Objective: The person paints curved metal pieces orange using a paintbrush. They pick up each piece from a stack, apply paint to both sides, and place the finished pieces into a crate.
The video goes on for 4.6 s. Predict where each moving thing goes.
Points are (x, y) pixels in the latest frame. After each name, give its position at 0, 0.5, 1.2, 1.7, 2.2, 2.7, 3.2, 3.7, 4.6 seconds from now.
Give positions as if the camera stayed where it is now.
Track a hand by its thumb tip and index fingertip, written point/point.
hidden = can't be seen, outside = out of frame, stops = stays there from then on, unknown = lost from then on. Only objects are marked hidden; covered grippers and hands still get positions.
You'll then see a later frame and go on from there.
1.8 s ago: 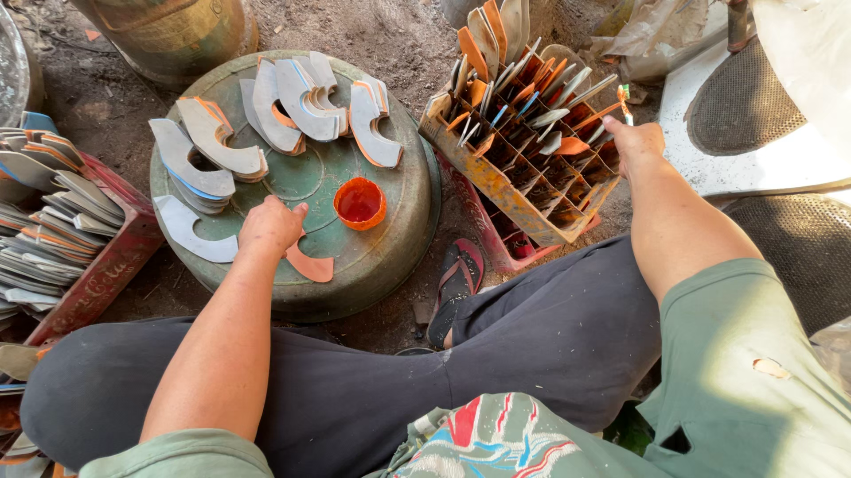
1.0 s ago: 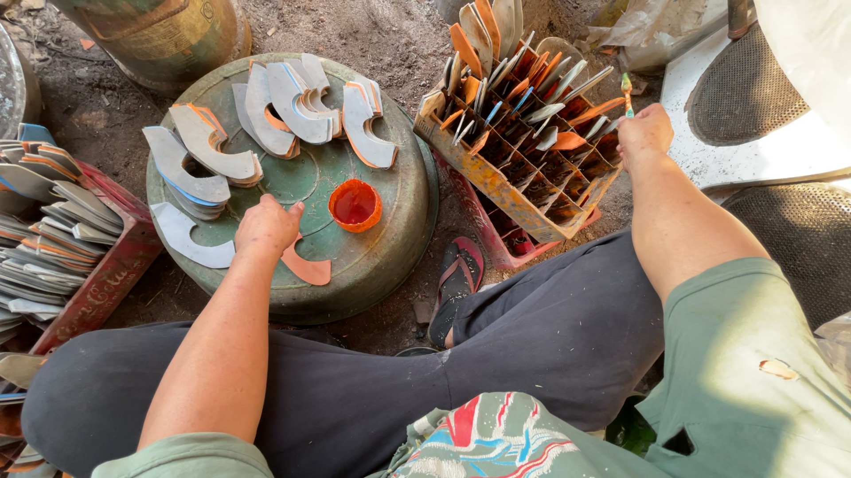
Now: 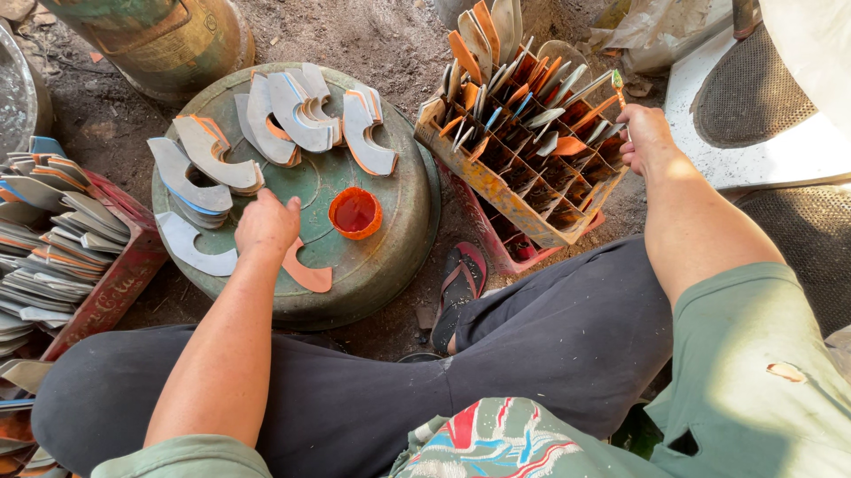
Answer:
orange-stained green toothbrush: (622, 102) (618, 107) (671, 76) (627, 82) (635, 94) (643, 89) (645, 88) (643, 99) hidden
left hand: (296, 201)/(270, 203) (303, 129)/(283, 120) (299, 124)/(278, 111) (292, 129)/(271, 115) (259, 131)/(235, 120) (285, 129)/(255, 109) (282, 120)/(254, 101) (279, 121)/(247, 100) (267, 185)/(261, 190)
right hand: (622, 118)/(627, 121) (619, 115)/(622, 117) (666, 83)/(683, 77) (624, 104)/(661, 79) (604, 133)/(644, 102) (611, 129)/(653, 97) (607, 118)/(653, 98) (617, 129)/(654, 109) (601, 62)/(636, 29)

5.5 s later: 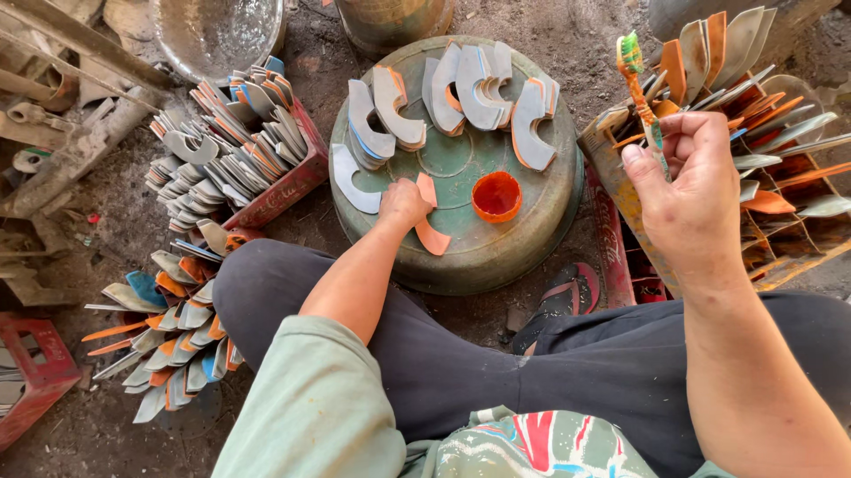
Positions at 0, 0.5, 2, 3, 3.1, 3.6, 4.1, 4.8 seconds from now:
orange-stained green toothbrush: (646, 116) (604, 123) (511, 199) (517, 204) (517, 206) (528, 192) (525, 188) (534, 177)
curved orange piece: (424, 220) (407, 182) (362, 152) (353, 151) (354, 148) (362, 142) (363, 134) (364, 131)
left hand: (432, 207)/(407, 190) (414, 157)/(413, 134) (344, 115)/(390, 110) (359, 126)/(384, 115) (361, 128)/(382, 118) (370, 121)/(397, 99) (368, 117)/(400, 97) (371, 124)/(398, 94)
right hand: (628, 153)/(664, 136) (603, 158)/(618, 141) (537, 206)/(536, 199) (536, 218)/(546, 214) (541, 215)/(546, 213) (546, 212)/(545, 217) (547, 203)/(546, 208) (559, 185)/(548, 198)

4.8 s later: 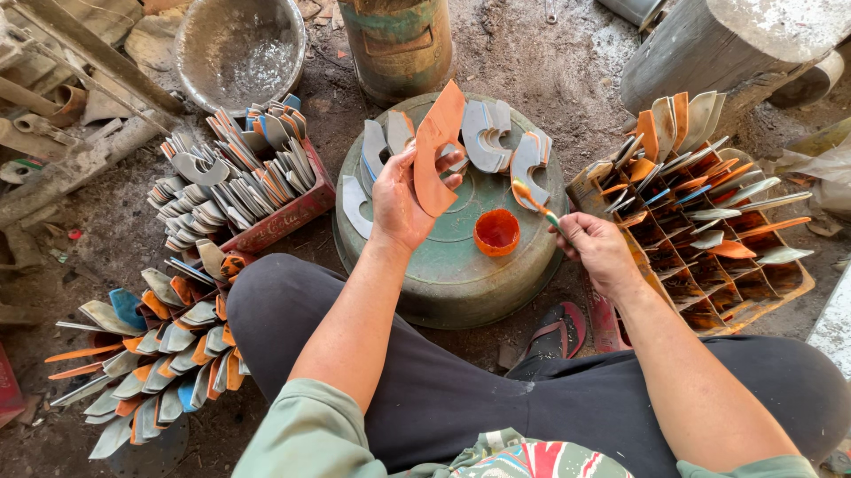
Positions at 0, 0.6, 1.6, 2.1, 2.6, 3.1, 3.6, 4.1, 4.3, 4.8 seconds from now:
orange-stained green toothbrush: (541, 210) (553, 195) (510, 193) (519, 185) (545, 161) (515, 184) (538, 157) (554, 148) (508, 188) (505, 194)
curved orange piece: (431, 146) (427, 151) (463, 169) (477, 174) (473, 171) (473, 170) (476, 173) (474, 171) (471, 169) (471, 165)
left hand: (410, 150)/(435, 127) (403, 150)/(429, 132) (447, 169)/(465, 152) (459, 175)/(479, 158) (454, 174)/(473, 156) (455, 169)/(474, 152) (461, 176)/(479, 157) (457, 175)/(477, 158) (453, 170)/(472, 155) (451, 167)/(473, 151)
right hand: (564, 218)/(553, 229) (571, 207)/(554, 221) (531, 213)/(529, 214) (532, 203)/(539, 208) (553, 190)/(556, 199) (531, 204)/(541, 211) (549, 184)/(556, 193) (563, 173)/(569, 181) (525, 208)/(534, 211) (524, 213)/(534, 217)

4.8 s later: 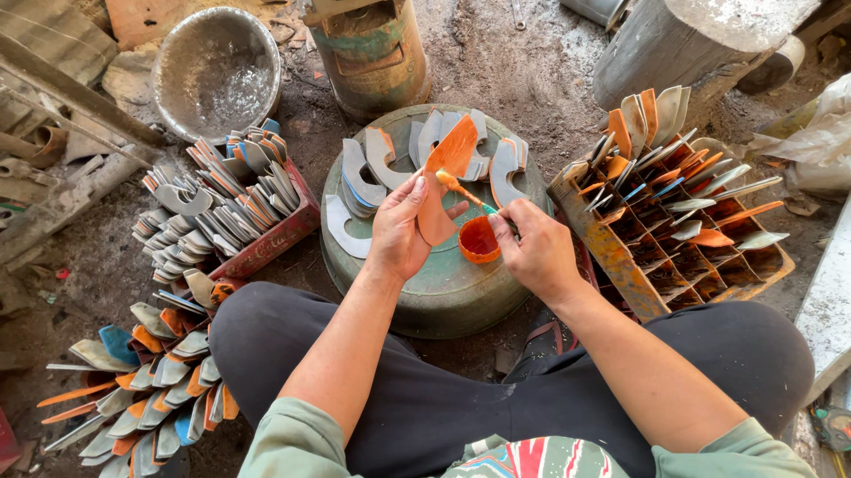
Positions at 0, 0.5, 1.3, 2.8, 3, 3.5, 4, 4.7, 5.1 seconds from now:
orange-stained green toothbrush: (476, 200) (503, 161) (502, 215) (514, 240) (513, 238) (513, 232) (510, 249) (521, 216) (477, 202)
curved orange piece: (440, 175) (446, 181) (414, 164) (410, 148) (408, 146) (399, 148) (399, 154) (412, 161) (439, 183)
left hand: (421, 178)/(441, 161) (427, 188)/(447, 169) (371, 163)/(419, 146) (392, 169)/(409, 126) (386, 156)/(407, 123) (375, 155)/(403, 130) (355, 151)/(405, 132) (363, 160)/(416, 143) (374, 177)/(443, 167)
right hand: (495, 218)/(505, 221) (519, 183)/(528, 194) (515, 218)/(527, 220) (536, 239)/(531, 242) (530, 249)/(531, 253) (532, 245)/(532, 251) (528, 256)/(529, 261) (543, 223)/(522, 240) (491, 221)/(499, 216)

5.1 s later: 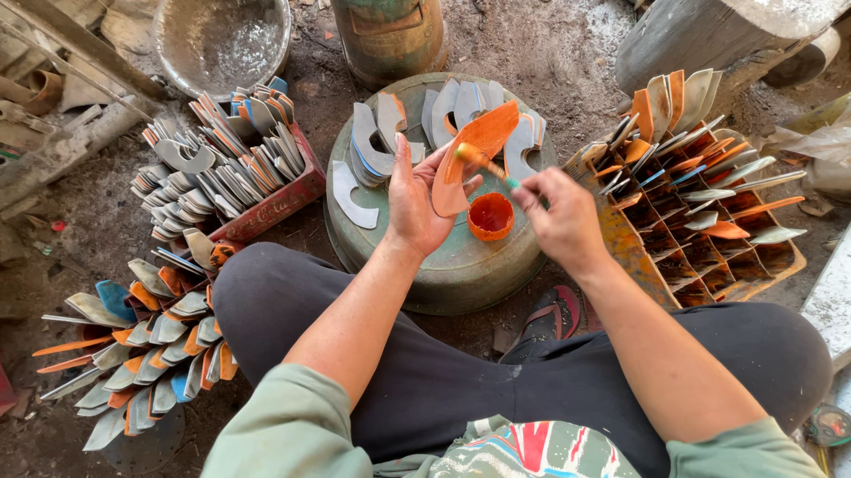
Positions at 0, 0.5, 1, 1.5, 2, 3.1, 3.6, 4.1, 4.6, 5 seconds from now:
orange-stained green toothbrush: (500, 174) (501, 165) (508, 154) (483, 218) (478, 220) (498, 208) (495, 219) (473, 223) (482, 205) (541, 144)
left hand: (394, 139)/(467, 134) (393, 139)/(470, 136) (389, 141)/(468, 135) (377, 137)/(459, 125) (375, 138)/(460, 125) (382, 129)/(466, 126) (392, 131)/(471, 131) (384, 131)/(471, 129) (391, 135)/(479, 132) (437, 144)/(483, 133)
right hand: (513, 195)/(522, 190) (513, 190)/(521, 189) (514, 182)/(524, 184) (502, 231)/(509, 226) (502, 229)/(511, 226) (519, 218)/(525, 214) (519, 230)/(526, 224) (499, 236)/(505, 233) (509, 204)/(519, 205) (555, 166)/(567, 175)

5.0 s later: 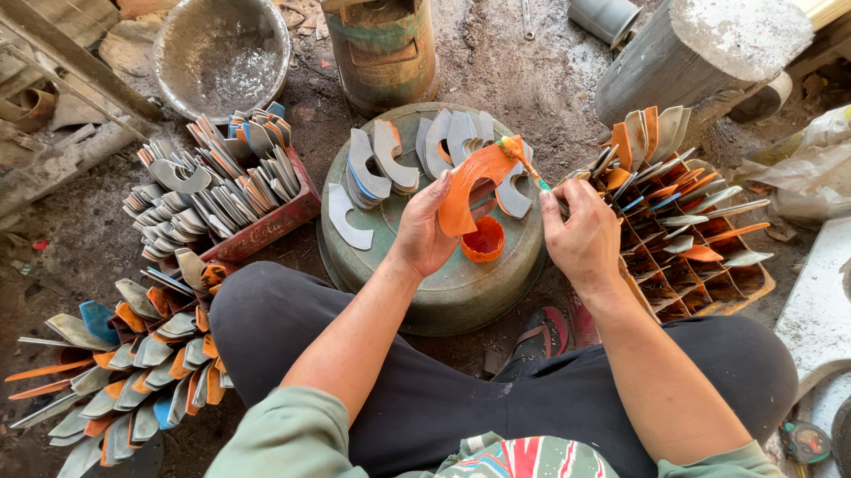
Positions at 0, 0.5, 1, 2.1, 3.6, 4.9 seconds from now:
orange-stained green toothbrush: (532, 171) (543, 166) (520, 217) (515, 246) (519, 241) (522, 231)
curved orange piece: (469, 177) (468, 174) (433, 162) (439, 152) (442, 144) (438, 146)
left hand: (435, 170)/(478, 161) (440, 177)/(471, 159) (399, 160)/(440, 147) (404, 150)/(450, 133) (400, 141)/(451, 124) (393, 143)/(448, 129)
right hand: (545, 192)/(556, 201) (554, 185)/(564, 195) (536, 222)/(539, 223) (524, 254)/(538, 248) (539, 246)/(537, 261) (532, 248)/(535, 250)

